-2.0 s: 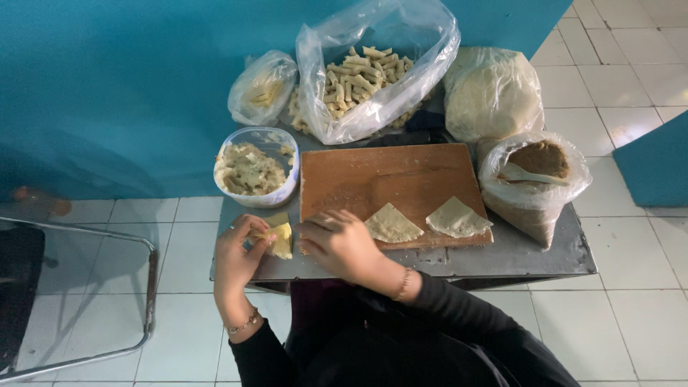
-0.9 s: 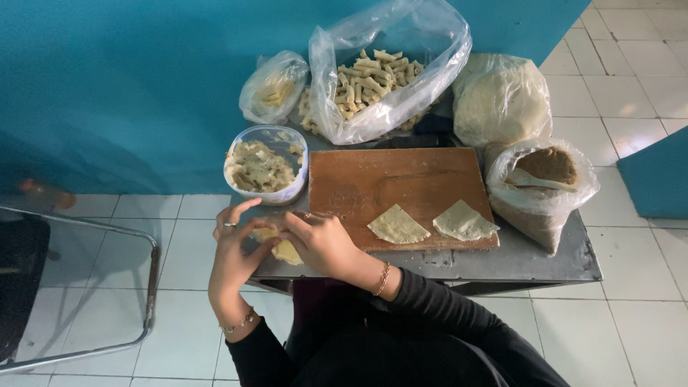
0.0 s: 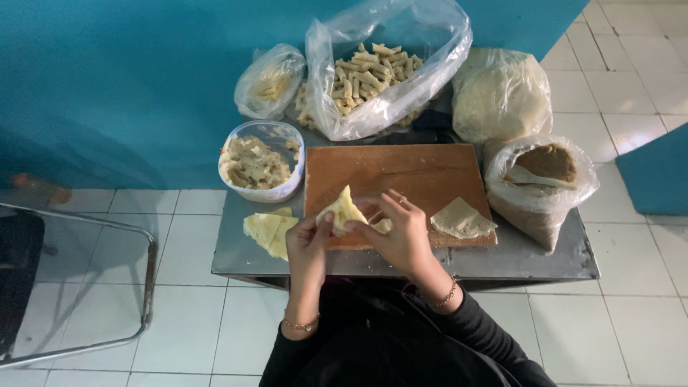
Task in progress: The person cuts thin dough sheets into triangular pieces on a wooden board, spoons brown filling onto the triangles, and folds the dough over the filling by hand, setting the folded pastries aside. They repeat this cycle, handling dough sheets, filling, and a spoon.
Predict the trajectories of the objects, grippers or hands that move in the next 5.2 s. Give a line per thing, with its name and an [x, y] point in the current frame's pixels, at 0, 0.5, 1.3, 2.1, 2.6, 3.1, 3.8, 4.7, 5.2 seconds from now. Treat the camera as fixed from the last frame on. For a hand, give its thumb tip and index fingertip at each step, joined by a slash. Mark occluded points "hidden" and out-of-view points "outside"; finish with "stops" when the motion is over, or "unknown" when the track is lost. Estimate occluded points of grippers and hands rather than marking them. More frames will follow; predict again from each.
small stack of yellow dough sheets: [343, 212] [346, 220] [343, 218] [327, 222] [372, 266] [371, 269] [377, 282] [372, 271] [368, 251]
thin triangular dough piece: hidden [363, 215] [380, 211] [436, 202] [396, 227] [398, 242] [398, 255] [410, 240] [422, 209]
left hand: [328, 217]/[337, 222] [334, 219]/[339, 222] [319, 225]/[327, 224] [307, 220]/[313, 216] [387, 244]/[379, 243] [387, 249]/[384, 258] [389, 252]/[395, 254] [373, 233]/[381, 229] [370, 239]/[361, 216]
right hand: [353, 220]/[359, 198] [368, 215]/[365, 212] [405, 192]/[399, 194] [441, 182]/[433, 183] [418, 215]/[411, 212] [421, 224]/[415, 225] [411, 230]/[404, 231] [426, 226]/[421, 229] [432, 173]/[436, 170]

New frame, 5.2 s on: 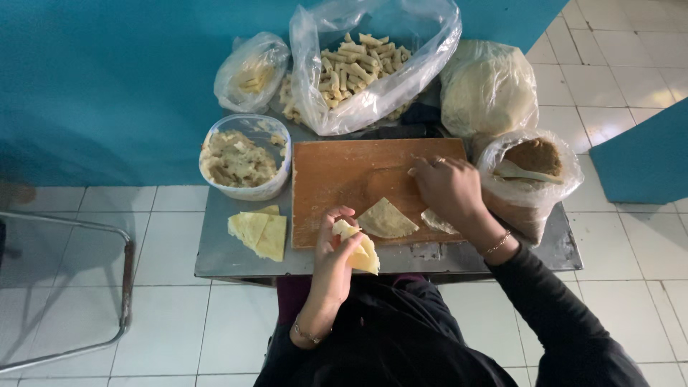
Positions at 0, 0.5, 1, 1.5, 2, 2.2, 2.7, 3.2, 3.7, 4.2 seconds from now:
small stack of yellow dough sheets: [358, 248] [353, 245] [363, 254] [360, 244] [357, 240] [356, 232] [357, 229] [363, 233] [353, 236] [342, 230]
thin triangular dough piece: [411, 203] [421, 175] stops
thin triangular dough piece: hidden hidden hidden hidden hidden hidden hidden hidden [378, 225] [391, 213]
left hand: [360, 235]/[350, 212] [351, 236]/[337, 215] [353, 247]/[346, 244] [358, 243]/[349, 239] [354, 239]/[347, 236] [353, 242]/[348, 237] [353, 244]/[349, 237] [363, 248]/[357, 236] [339, 236]/[333, 234] [309, 236]/[305, 226]
right hand: [420, 168]/[424, 164] [433, 166]/[427, 154] [430, 167]/[425, 156] [371, 247]/[369, 230] [367, 244]/[366, 235] [368, 246]/[369, 233] [369, 245]/[370, 233] [373, 241]/[374, 236] [397, 221]/[394, 221] [429, 195]/[420, 195]

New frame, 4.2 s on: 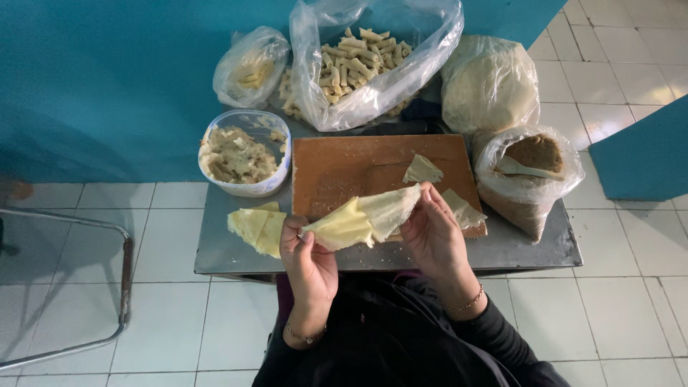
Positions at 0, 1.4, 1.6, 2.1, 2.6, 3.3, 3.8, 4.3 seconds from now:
small stack of yellow dough sheets: [342, 227] [291, 219] [308, 217] [337, 219] [335, 225] [287, 226] hidden hidden
thin triangular dough piece: [391, 210] [363, 169] stops
thin triangular dough piece: hidden hidden hidden hidden hidden [387, 165] [329, 204] [326, 214]
left hand: [308, 233]/[305, 223] [271, 217]/[267, 209] [292, 214]/[285, 207] [330, 220]/[329, 215] [343, 230]/[323, 208] [276, 223]/[273, 208] [300, 226]/[294, 205] [301, 224]/[302, 213]
right hand: [429, 192]/[421, 192] [382, 146]/[382, 139] [377, 164]/[374, 154] [349, 223]/[351, 213] [355, 221]/[353, 216] [375, 185]/[376, 181] [331, 214]/[326, 205] [338, 211]/[329, 194]

